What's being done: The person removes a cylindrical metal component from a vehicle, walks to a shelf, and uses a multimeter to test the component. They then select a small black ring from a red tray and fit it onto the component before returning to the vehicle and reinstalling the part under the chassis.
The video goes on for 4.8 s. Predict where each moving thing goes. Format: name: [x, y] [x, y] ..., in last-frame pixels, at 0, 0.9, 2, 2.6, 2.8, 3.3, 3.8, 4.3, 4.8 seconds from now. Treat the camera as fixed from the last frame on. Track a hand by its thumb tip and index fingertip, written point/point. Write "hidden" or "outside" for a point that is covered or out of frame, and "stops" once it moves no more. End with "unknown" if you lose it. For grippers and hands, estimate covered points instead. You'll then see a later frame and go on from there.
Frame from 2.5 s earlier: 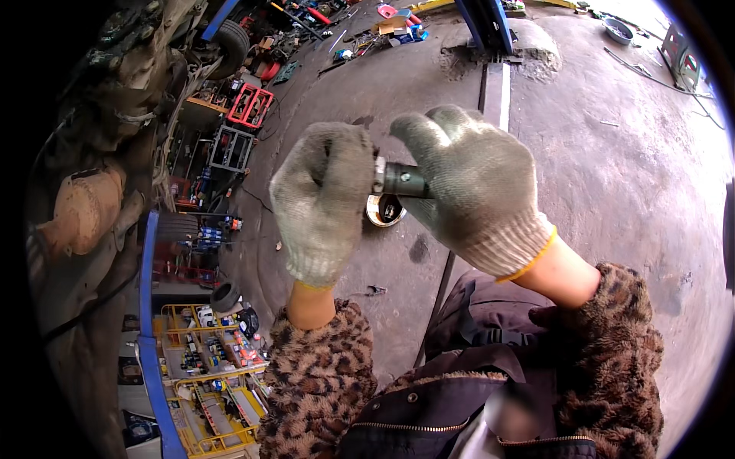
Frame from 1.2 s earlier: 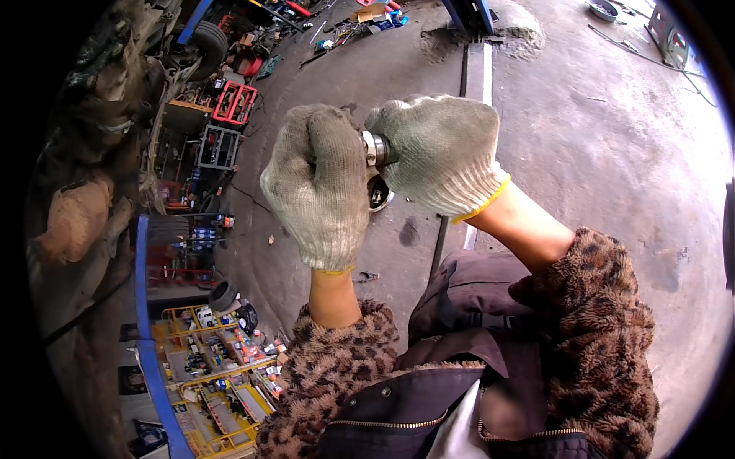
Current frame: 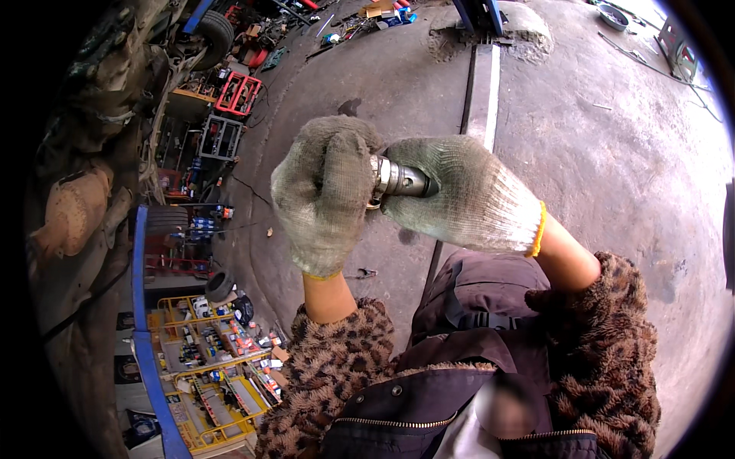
cylindrical metal component with geared tip: [396, 179] [404, 181] [513, 260] [614, 321] [633, 343] hidden hidden hidden hidden
left hand: [351, 135]/[362, 132] [376, 141]/[370, 145] [520, 268]/[514, 258] [610, 332]/[608, 328] [636, 345]/[631, 345] unknown
right hand: [392, 206]/[405, 184] [402, 197]/[402, 177] [526, 273]/[529, 257] [632, 321]/[636, 308] [665, 337]/[666, 327] [622, 430]/[622, 419] [645, 431]/[648, 427] [647, 425]/[643, 424] [653, 449]/[649, 447]

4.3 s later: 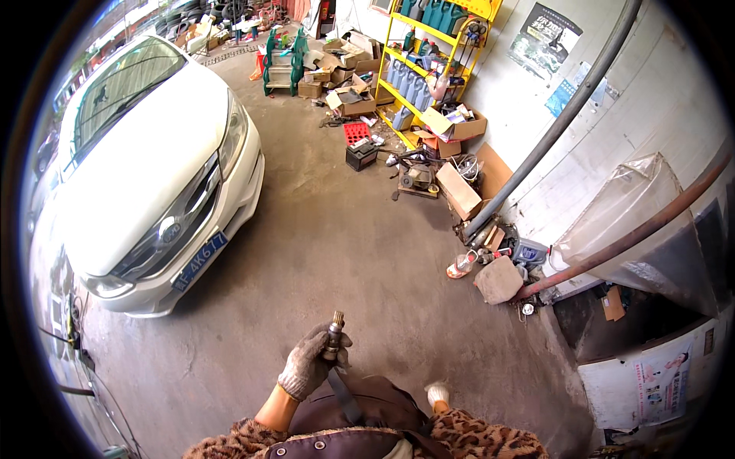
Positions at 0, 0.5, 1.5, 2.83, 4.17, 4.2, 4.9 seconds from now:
cylindrical metal component with geared tip: [334, 336] [350, 176] [360, 73] [367, 65] [379, 59] [381, 59] [413, 51]
left hand: [323, 332]/[340, 327] [343, 171]/[354, 173] [357, 71]/[361, 73] [364, 62]/[366, 65] [376, 56]/[380, 59] [377, 56]/[381, 58] [411, 50]/[414, 52]
right hand: [426, 390]/[427, 391] [426, 309]/[429, 316] [453, 105]/[451, 107] [446, 88]/[448, 92] [450, 63]/[440, 58] [447, 62]/[439, 59] [432, 74]/[433, 81]

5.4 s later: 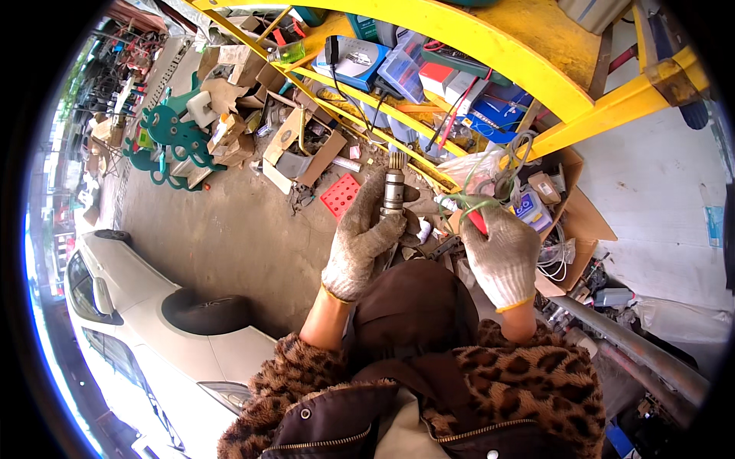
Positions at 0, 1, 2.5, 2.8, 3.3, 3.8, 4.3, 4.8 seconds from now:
cylindrical metal component with geared tip: [394, 189] [408, 191] [410, 186] [402, 192] [396, 193] [393, 203] [405, 196] [397, 193]
red test probe with green wire: [475, 220] [452, 245] [437, 211] [430, 209] [429, 230] [438, 246] stops
left hand: [401, 217]/[395, 172] [425, 222]/[402, 170] [411, 215]/[396, 181] [407, 215]/[391, 180] [400, 210]/[390, 184] [408, 219]/[374, 194] [416, 216]/[386, 188] [404, 215]/[380, 188]
right hand: [465, 220]/[473, 211] [439, 239]/[434, 210] [426, 198]/[428, 183] [419, 197]/[420, 182] [412, 213]/[414, 199] [418, 230]/[418, 200] [424, 228]/[431, 197] [418, 229]/[423, 197]

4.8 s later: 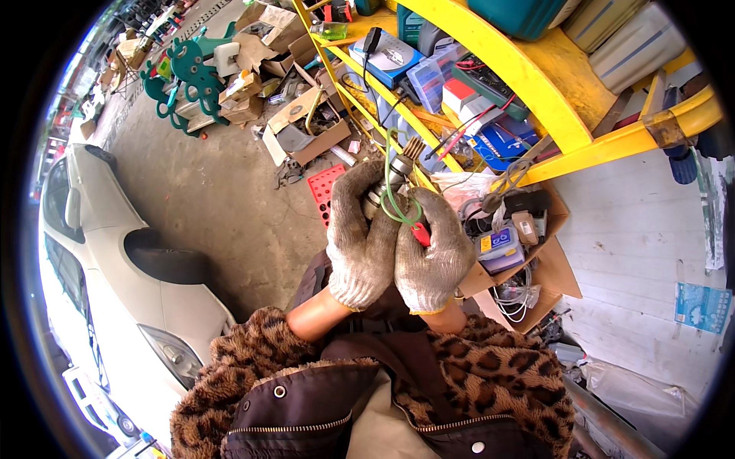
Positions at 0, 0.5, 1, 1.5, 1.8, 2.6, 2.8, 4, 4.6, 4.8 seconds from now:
cylindrical metal component with geared tip: [396, 174] [396, 177] [390, 180] [385, 176] [384, 173] [372, 194] [373, 191] [342, 191] [343, 176] [333, 180]
red test probe with green wire: [420, 234] [412, 237] [402, 242] [403, 234] [406, 229] [398, 223] [399, 220] [432, 201] stops
left hand: [397, 195]/[381, 166] [388, 199]/[375, 175] [382, 197]/[372, 179] [373, 209]/[367, 167] [357, 217]/[371, 200] [380, 206]/[362, 191] [378, 200]/[359, 193] [366, 205]/[364, 187] [355, 162]/[377, 157] [337, 158]/[357, 155]
right hand: [404, 217]/[419, 185] [398, 215]/[408, 188] [387, 226]/[396, 190] [385, 215]/[393, 190] [391, 208]/[395, 188] [384, 204]/[389, 190] [387, 200]/[392, 188] [418, 176]/[426, 162] [398, 192]/[404, 182] [402, 192]/[408, 181]

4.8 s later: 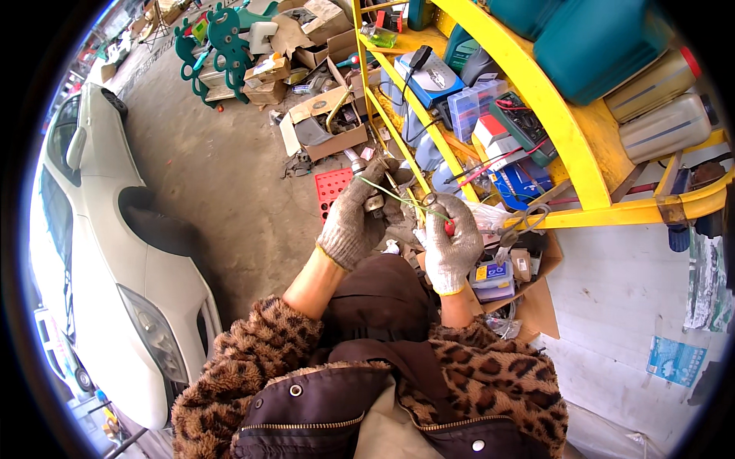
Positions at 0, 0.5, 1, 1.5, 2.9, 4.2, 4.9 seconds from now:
cylindrical metal component with geared tip: [366, 186] [367, 245] [257, 244] [218, 228] [270, 217] [260, 235] [295, 232]
red test probe with green wire: [449, 227] [517, 133] [520, 161] hidden hidden hidden hidden
left hand: [376, 166]/[394, 167] [386, 240]/[388, 249] [258, 237]/[276, 238] [223, 221]/[236, 225] [268, 219]/[277, 215] [259, 238]/[265, 232] [302, 235]/[301, 225]
right hand: [428, 212]/[435, 202] [509, 129]/[518, 129] [515, 156]/[525, 172] [485, 177]/[508, 176] [356, 216]/[358, 216] [353, 203]/[355, 202] [300, 233]/[300, 226]

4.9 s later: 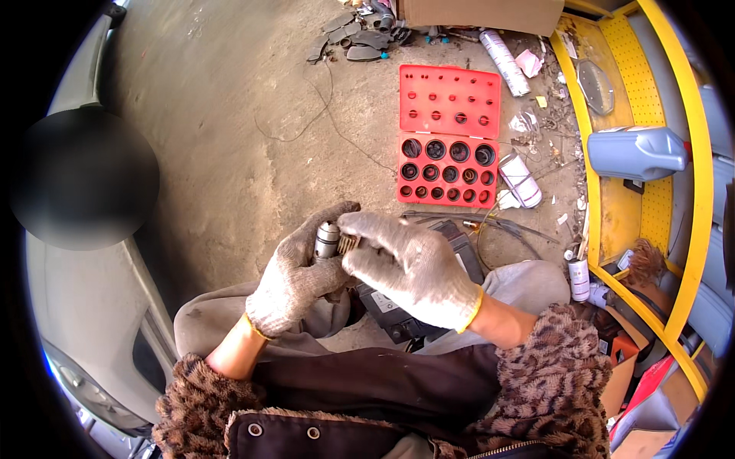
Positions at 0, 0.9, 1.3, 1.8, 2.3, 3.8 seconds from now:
cylindrical metal component with geared tip: [327, 241] [364, 257] [366, 262] [365, 265] [352, 263] [323, 160]
small black rubber ring: hidden [396, 216] [383, 248] hidden hidden hidden
left hand: [352, 265]/[351, 211] [380, 275]/[383, 232] [384, 280]/[385, 252] [388, 278]/[379, 256] [380, 271]/[374, 245] [332, 155]/[340, 150]
right hand: [349, 265]/[350, 225] [398, 231]/[397, 212] [403, 250]/[389, 229] [384, 242]/[396, 255] [377, 253]/[392, 250] [348, 213]/[354, 184]

